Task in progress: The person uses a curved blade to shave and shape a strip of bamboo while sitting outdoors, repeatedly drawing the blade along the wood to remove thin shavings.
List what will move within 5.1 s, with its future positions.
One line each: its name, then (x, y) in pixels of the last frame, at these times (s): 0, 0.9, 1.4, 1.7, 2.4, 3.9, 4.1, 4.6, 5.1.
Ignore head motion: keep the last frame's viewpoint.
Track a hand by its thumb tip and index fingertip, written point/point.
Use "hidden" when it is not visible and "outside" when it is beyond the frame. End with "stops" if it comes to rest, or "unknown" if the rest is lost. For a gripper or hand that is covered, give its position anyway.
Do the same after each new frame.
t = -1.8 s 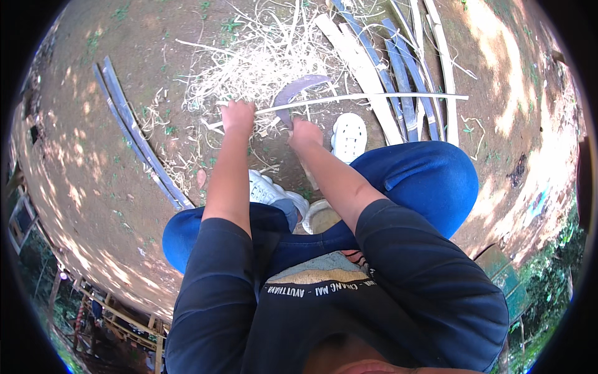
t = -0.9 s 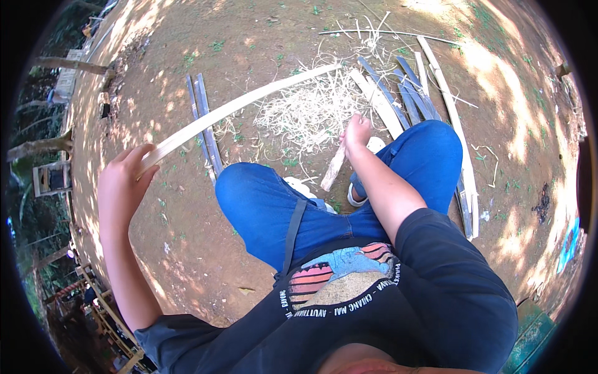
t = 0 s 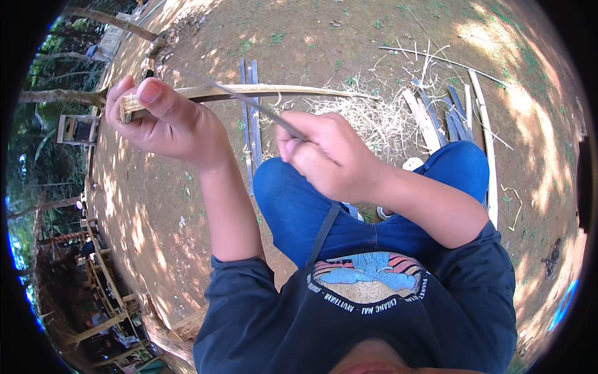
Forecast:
long bamboo strip: (250, 90) (288, 68) (288, 63) (284, 65) (295, 62) (270, 57) (283, 55) (281, 59) (286, 61)
curved sickle blade: (271, 115) (369, 105) (277, 96) (318, 94) (295, 103) (368, 85) (287, 72) (381, 100) (322, 86)
left hand: (148, 88)/(137, 83) (138, 56)/(157, 63) (144, 24)/(124, 49) (142, 27)/(120, 57) (139, 21)/(123, 45) (137, 23)/(143, 38) (145, 8)/(139, 28) (134, 21)/(148, 17) (132, 27)/(156, 8)
right hand: (302, 146)/(305, 157) (364, 109)/(365, 123) (307, 118)/(321, 139) (324, 110)/(334, 126) (325, 123)/(334, 139) (361, 91)/(363, 108) (301, 95)/(312, 117) (378, 103)/(380, 113) (324, 103)/(329, 121)

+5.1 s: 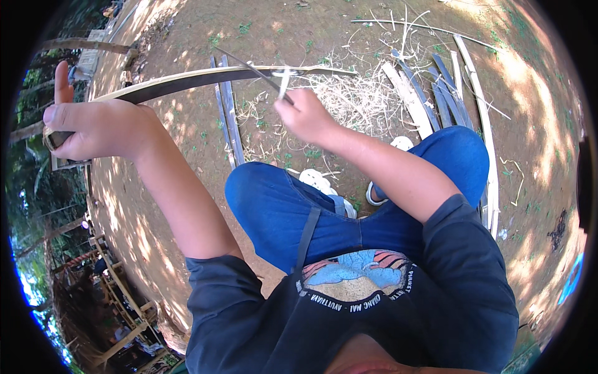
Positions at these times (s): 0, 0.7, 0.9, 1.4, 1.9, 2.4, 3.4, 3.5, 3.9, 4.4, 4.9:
long bamboo strip: (206, 77) (190, 82) (190, 82) (195, 93) (169, 101) (172, 109) (194, 108) (200, 100) (203, 96) (206, 85) (197, 89)
curved sickle blade: (271, 83) (172, 121) (192, 96) (357, 89) (171, 129) (336, 90) (237, 116) (285, 104) (355, 92) (261, 100) (264, 96)
left hand: (44, 121)/(68, 77) (38, 138)/(64, 86) (41, 143)/(55, 110) (53, 158)/(77, 127) (58, 191)/(57, 104) (62, 177)/(82, 132) (68, 189)/(74, 137) (66, 190)/(72, 137) (64, 183)/(76, 125) (54, 150)/(67, 128) (52, 150)/(73, 120)
right hand: (275, 102)/(286, 119) (211, 133)/(237, 148) (227, 127)/(249, 142) (351, 91)/(357, 101) (198, 155)/(219, 164) (336, 95)/(343, 108) (261, 130)/(275, 138) (285, 117)/(295, 129) (349, 94)/(352, 105) (262, 118)/(277, 131) (270, 109)/(284, 120)

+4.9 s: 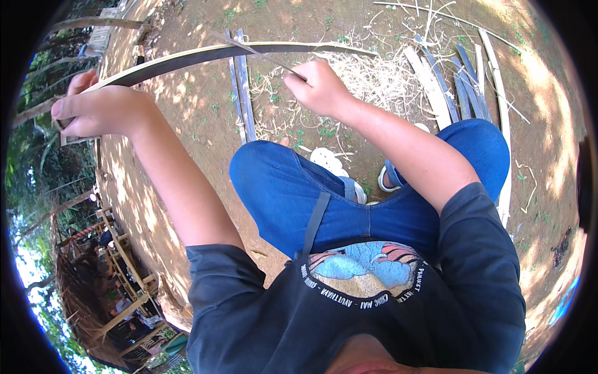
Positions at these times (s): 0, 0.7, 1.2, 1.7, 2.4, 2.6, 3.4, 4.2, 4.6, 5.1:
long bamboo strip: (210, 53) (217, 47) (216, 48) (209, 45) (215, 42) (218, 41) (219, 45) (204, 60) (213, 63) (205, 67)
curved sickle blade: (283, 65) (347, 59) (311, 61) (282, 41) (301, 49) (286, 55) (323, 59) (232, 83) (380, 73) (191, 118)
left hand: (53, 117)/(77, 86) (47, 109)/(73, 92) (53, 109)/(67, 94) (62, 96)/(73, 88) (54, 101)/(61, 96) (54, 100)/(60, 95) (56, 106)/(66, 97) (54, 149)/(78, 99) (61, 151)/(84, 106) (64, 160)/(83, 107)
right hand: (288, 79)/(302, 92) (344, 70)/(348, 86) (309, 71)/(320, 90) (294, 62)/(303, 79) (306, 66)/(314, 84) (293, 72)/(306, 91) (322, 69)/(329, 87) (261, 98)/(276, 114) (371, 76)/(376, 87) (231, 127)/(250, 136)

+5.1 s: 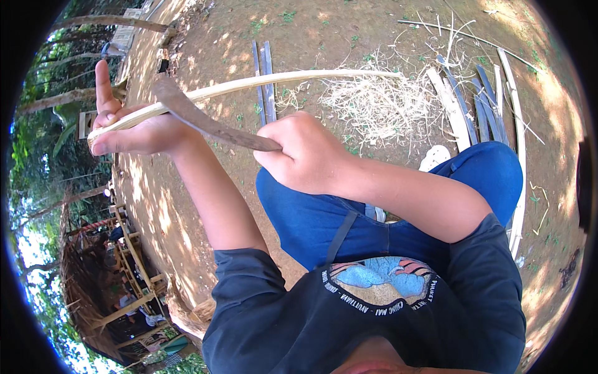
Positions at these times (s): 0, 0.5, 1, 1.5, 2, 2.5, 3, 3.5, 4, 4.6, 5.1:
long bamboo strip: (241, 83) (245, 78) (233, 78) (247, 83) (243, 85) (251, 85) (237, 78) (231, 89) (228, 74) (242, 63) (235, 61)
curved sickle blade: (224, 133) (409, 98) (239, 114) (330, 96) (331, 68) (267, 118) (382, 81) (312, 99) (269, 75) (411, 98) (247, 78)
left hand: (89, 163)/(111, 111) (82, 147)/(114, 105) (85, 139)/(117, 106) (88, 153)/(116, 116) (92, 170)/(120, 119) (88, 185)/(108, 129) (97, 139)/(120, 104) (96, 135)/(103, 78) (86, 116)/(117, 81) (78, 117)/(115, 53) (78, 104)/(111, 62)
right hand: (265, 146)/(283, 155) (407, 102)/(411, 113) (267, 133)/(288, 147) (331, 109)/(336, 120) (332, 87)/(337, 104) (295, 133)/(306, 143) (376, 88)/(377, 99) (311, 109)/(320, 125) (281, 100)/(296, 115) (405, 102)/(412, 111) (265, 101)/(286, 117)

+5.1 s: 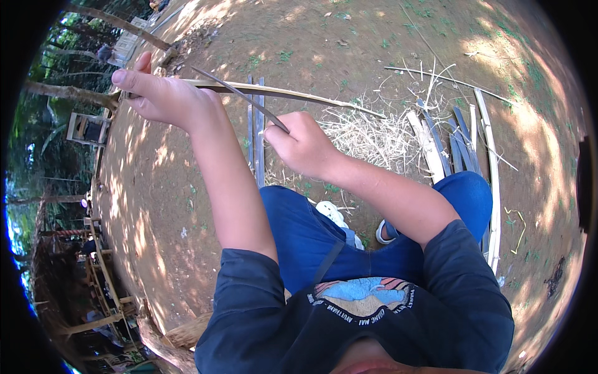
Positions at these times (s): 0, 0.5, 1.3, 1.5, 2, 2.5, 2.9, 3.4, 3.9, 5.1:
long bamboo strip: (257, 90) (258, 91) (258, 89) (256, 87) (258, 94) (257, 93) (259, 89) (252, 103) (255, 113) (248, 117)
curved sickle blade: (259, 107) (380, 129) (347, 115) (390, 121) (282, 118) (354, 119) (382, 111) (365, 110) (393, 111) (348, 127)
left hand: (113, 85)/(147, 60) (117, 72)/(140, 65) (112, 77)/(141, 78) (116, 79)/(144, 75) (119, 84)/(136, 77) (120, 82)/(133, 79) (122, 80)/(128, 86) (110, 116)/(135, 109) (119, 144)/(137, 113) (123, 144)/(128, 130)
right hand: (273, 130)/(287, 146) (379, 128)/(383, 138) (345, 121)/(349, 134) (383, 118)/(385, 130) (285, 129)/(298, 145) (358, 125)/(361, 131) (376, 114)/(376, 127) (348, 111)/(349, 113) (380, 109)/(381, 110) (347, 139)/(352, 143)

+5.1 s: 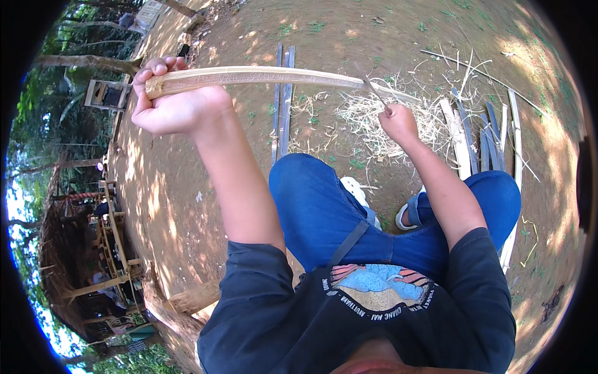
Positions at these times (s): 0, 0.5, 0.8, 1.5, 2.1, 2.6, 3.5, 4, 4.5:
long bamboo strip: (285, 75) (285, 68) (293, 73) (286, 66) (301, 65) (293, 63) (293, 64) (300, 54) (303, 55)
curved sickle blade: (383, 103) (231, 86) (358, 104) (380, 89) (425, 123) (249, 84) (345, 92) (255, 75) (421, 122)
left hand: (142, 95)/(149, 79) (142, 79)/(149, 62) (141, 91)/(147, 72) (144, 80)/(151, 62) (142, 72)/(149, 59) (140, 70)/(149, 57) (136, 72)/(150, 58) (136, 49)/(149, 41) (145, 50)/(156, 41)
right hand: (381, 115)/(386, 121) (264, 115)/(284, 120) (354, 120)/(361, 128) (369, 103)/(379, 110) (420, 130)/(421, 132) (282, 113)/(306, 127) (329, 102)/(347, 118) (288, 107)/(300, 117) (414, 128)/(415, 129)

